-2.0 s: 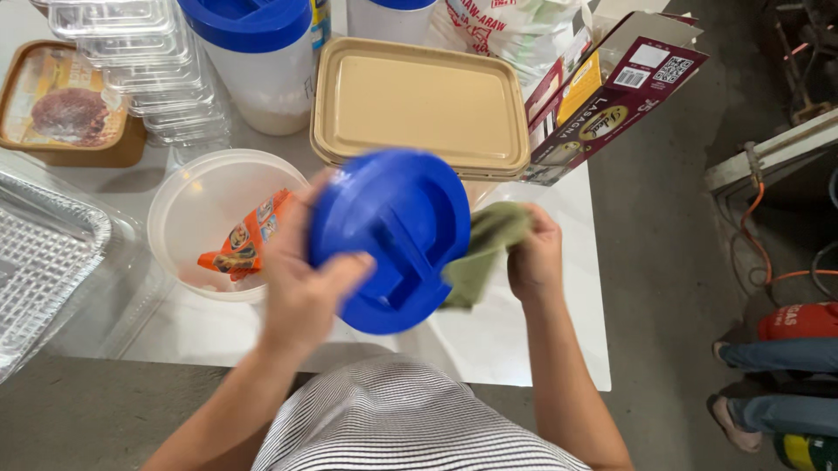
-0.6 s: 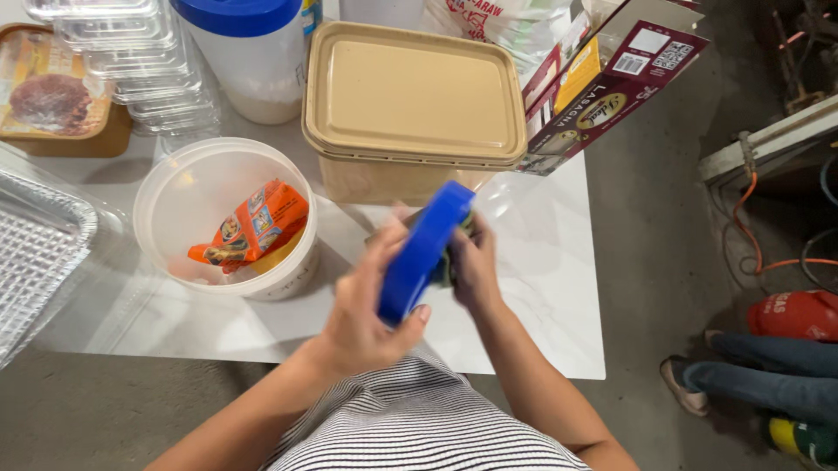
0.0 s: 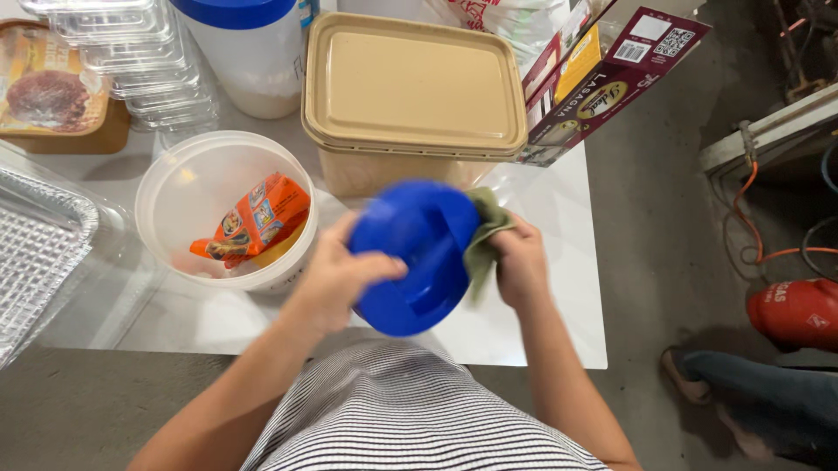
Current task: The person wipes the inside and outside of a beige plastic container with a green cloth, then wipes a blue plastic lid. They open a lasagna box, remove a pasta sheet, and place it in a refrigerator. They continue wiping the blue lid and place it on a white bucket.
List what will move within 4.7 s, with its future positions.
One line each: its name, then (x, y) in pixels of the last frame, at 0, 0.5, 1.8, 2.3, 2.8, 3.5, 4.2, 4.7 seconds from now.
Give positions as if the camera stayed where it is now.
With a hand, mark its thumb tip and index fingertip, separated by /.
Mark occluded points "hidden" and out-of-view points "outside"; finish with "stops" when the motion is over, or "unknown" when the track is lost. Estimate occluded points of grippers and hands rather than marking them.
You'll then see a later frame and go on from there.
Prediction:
round blue plastic lid: (414, 258) (379, 200) (338, 199) (352, 207) (383, 231) (388, 245) (413, 307) (382, 231)
green cloth: (484, 242) (432, 239) (374, 257) (474, 225) (394, 221) (490, 211) (425, 240) (427, 287)
left hand: (400, 266)/(397, 218) (362, 229)/(350, 186) (314, 237)/(303, 208) (286, 213)/(295, 191) (382, 269)/(369, 220) (332, 223)/(343, 201) (388, 303)/(402, 255) (371, 271)/(375, 229)
right hand: (481, 232)/(471, 211) (436, 277)/(431, 236) (373, 245)/(378, 234) (500, 179)/(497, 167) (421, 195)/(415, 179) (500, 179)/(494, 174) (446, 238)/(426, 212) (427, 249)/(418, 236)

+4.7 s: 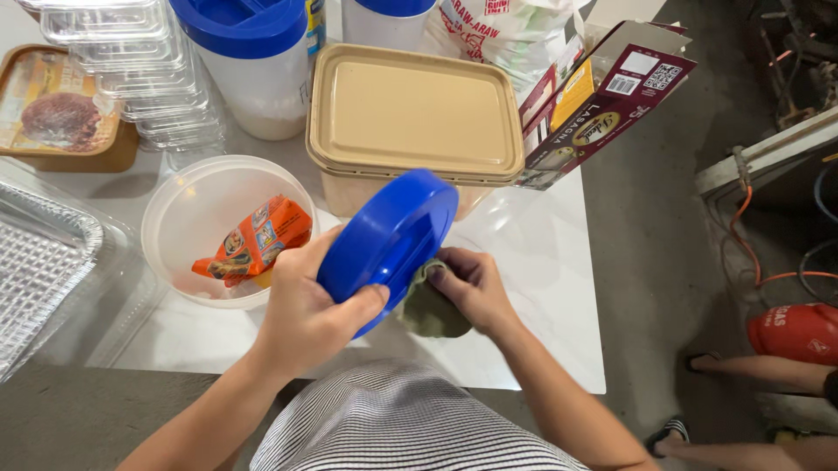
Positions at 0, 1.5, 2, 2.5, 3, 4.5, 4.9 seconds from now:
round blue plastic lid: (389, 251) (391, 251) (470, 212) (385, 227) (421, 242) (420, 338) (427, 324)
green cloth: (432, 305) (466, 294) (452, 328) (496, 260) (435, 241) (428, 284) (455, 272)
left hand: (379, 291)/(382, 250) (373, 264)/(379, 210) (436, 280)/(420, 227) (377, 246)/(370, 218) (424, 293)/(422, 236) (379, 368)/(408, 334) (383, 337)/(393, 254)
right hand: (432, 267)/(422, 254) (481, 256)/(458, 218) (407, 280)/(400, 271) (546, 231)/(552, 210) (453, 228)/(448, 208) (462, 315)/(447, 307) (475, 280)/(467, 279)

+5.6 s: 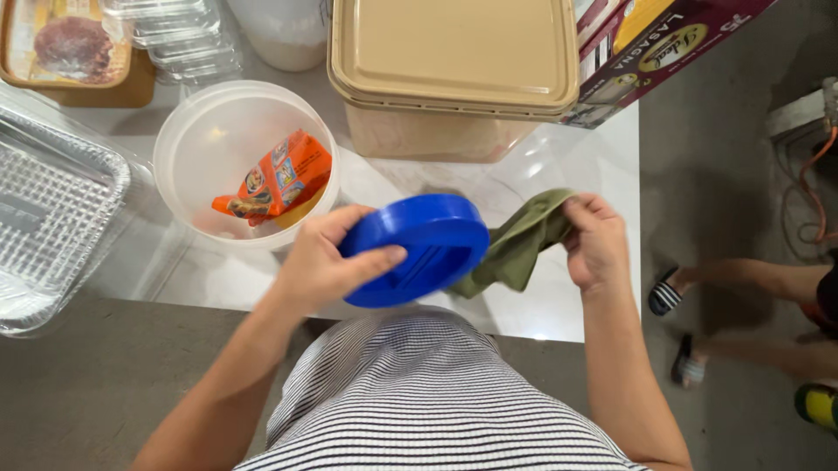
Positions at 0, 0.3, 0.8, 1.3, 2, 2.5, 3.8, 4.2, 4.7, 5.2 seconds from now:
round blue plastic lid: (414, 250) (420, 219) (406, 220) (440, 219) (423, 229) (425, 231) (431, 210) (403, 241) (401, 268) (407, 271)
green cloth: (519, 243) (465, 234) (447, 228) (545, 221) (492, 222) (500, 219) (600, 173) (476, 236) (473, 247) (461, 255)
left hand: (400, 256)/(394, 227) (424, 249)/(407, 208) (416, 255)/(413, 217) (403, 214)/(399, 188) (415, 243)/(405, 200) (413, 244)/(408, 205) (387, 214)/(390, 183) (393, 214)/(406, 191) (402, 244)/(415, 217) (419, 243)/(430, 216)
right hand: (566, 198)/(564, 197) (480, 228)/(473, 212) (436, 229)/(432, 216) (608, 193)/(607, 192) (428, 214)/(428, 205) (436, 216)/(424, 206) (656, 170)/(657, 139) (478, 213)/(471, 190) (473, 231)/(448, 199) (465, 227)/(446, 195)

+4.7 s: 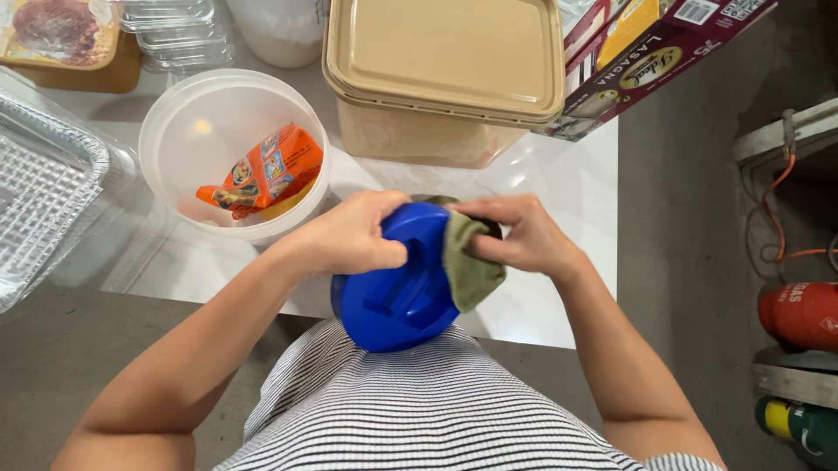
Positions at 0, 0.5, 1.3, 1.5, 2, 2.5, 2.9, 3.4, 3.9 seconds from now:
round blue plastic lid: (397, 277) (403, 280) (431, 157) (421, 202) (427, 177) (432, 184) (431, 184) (432, 186) (379, 162)
green cloth: (469, 259) (458, 267) (429, 267) (480, 254) (452, 261) (447, 251) (429, 276) (436, 280) (438, 248)
left hand: (400, 253)/(412, 226) (416, 252)/(427, 226) (412, 211)/(364, 162) (383, 209)/(386, 163) (398, 156)/(394, 143) (416, 193)/(414, 188) (406, 195)/(405, 188) (410, 196)/(409, 195) (356, 173)/(337, 137)
right hand: (469, 243)/(446, 210) (463, 239)/(445, 206) (476, 214)/(458, 205) (506, 218)/(494, 189) (501, 203)/(506, 177) (458, 158)/(473, 154) (422, 197)/(419, 176) (436, 192)/(436, 178) (479, 210)/(483, 204)

